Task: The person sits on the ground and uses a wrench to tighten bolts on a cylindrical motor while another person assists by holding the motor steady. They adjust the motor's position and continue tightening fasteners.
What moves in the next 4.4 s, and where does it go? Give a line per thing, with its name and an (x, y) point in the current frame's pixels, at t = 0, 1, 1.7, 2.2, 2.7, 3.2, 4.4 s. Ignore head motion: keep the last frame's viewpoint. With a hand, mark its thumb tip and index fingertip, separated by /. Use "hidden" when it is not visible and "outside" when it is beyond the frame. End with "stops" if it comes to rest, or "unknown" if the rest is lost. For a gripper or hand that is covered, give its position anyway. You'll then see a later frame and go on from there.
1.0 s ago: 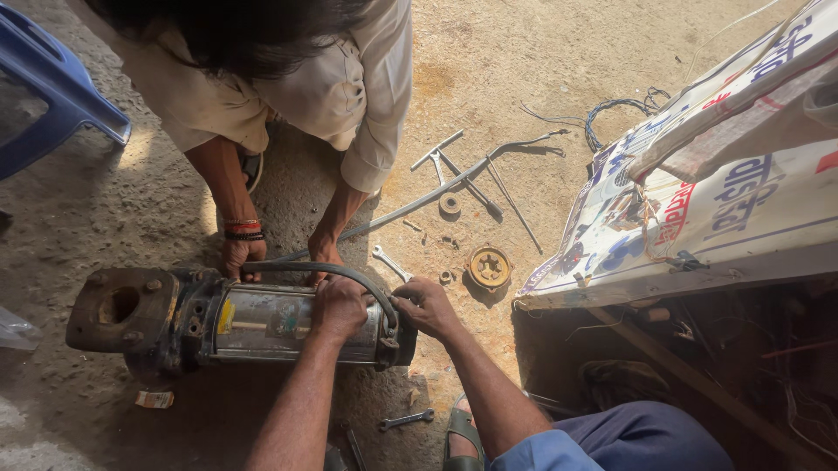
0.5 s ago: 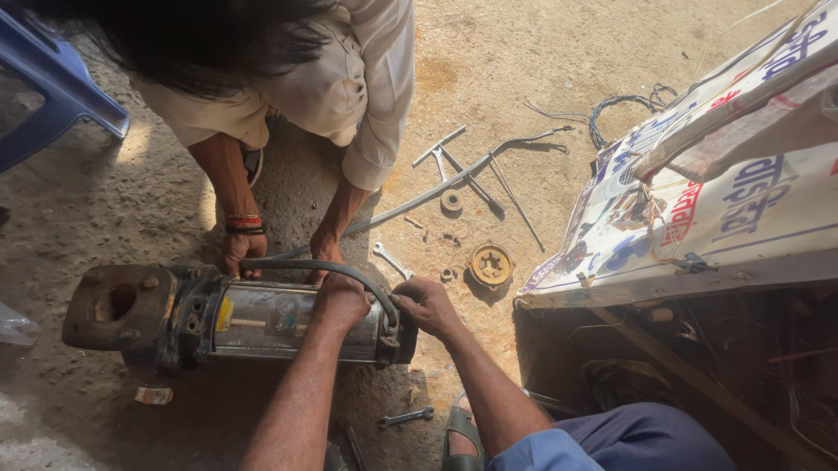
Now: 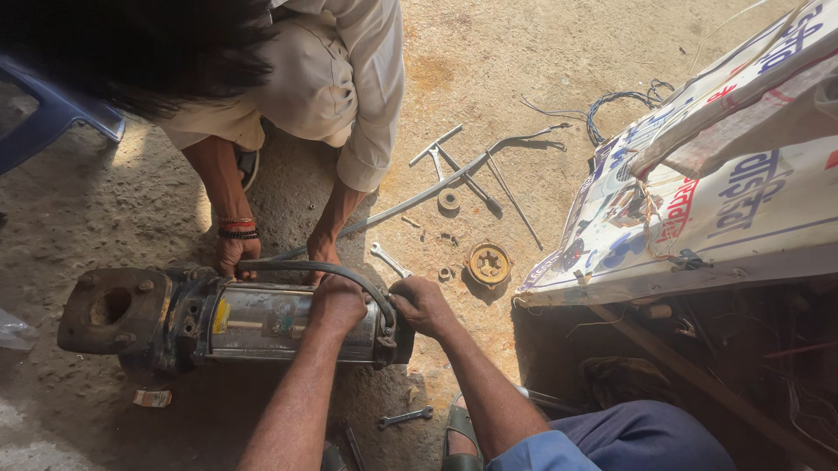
left hand: (368, 290)/(359, 283) (363, 297)/(361, 287) (365, 300)/(365, 299) (365, 294)/(368, 288) stops

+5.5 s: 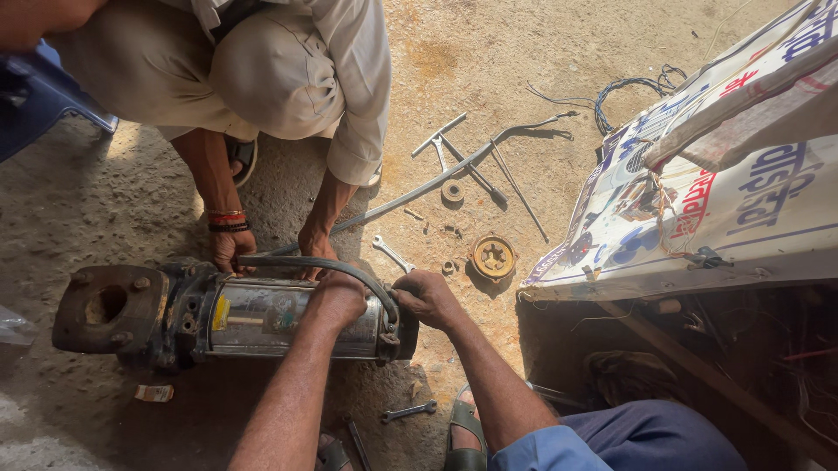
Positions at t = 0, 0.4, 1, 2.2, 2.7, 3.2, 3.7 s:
cylindrical metal pump motor: (242, 317) (244, 316) (242, 316) (364, 300) (373, 303) (384, 307) (314, 322)
left hand: (366, 292)/(360, 284) (368, 288)/(361, 284) (366, 293)/(361, 284) (405, 299)/(393, 293) unknown
right hand: (384, 288)/(385, 288) (385, 287)/(384, 286) (383, 289)/(382, 286) outside unknown

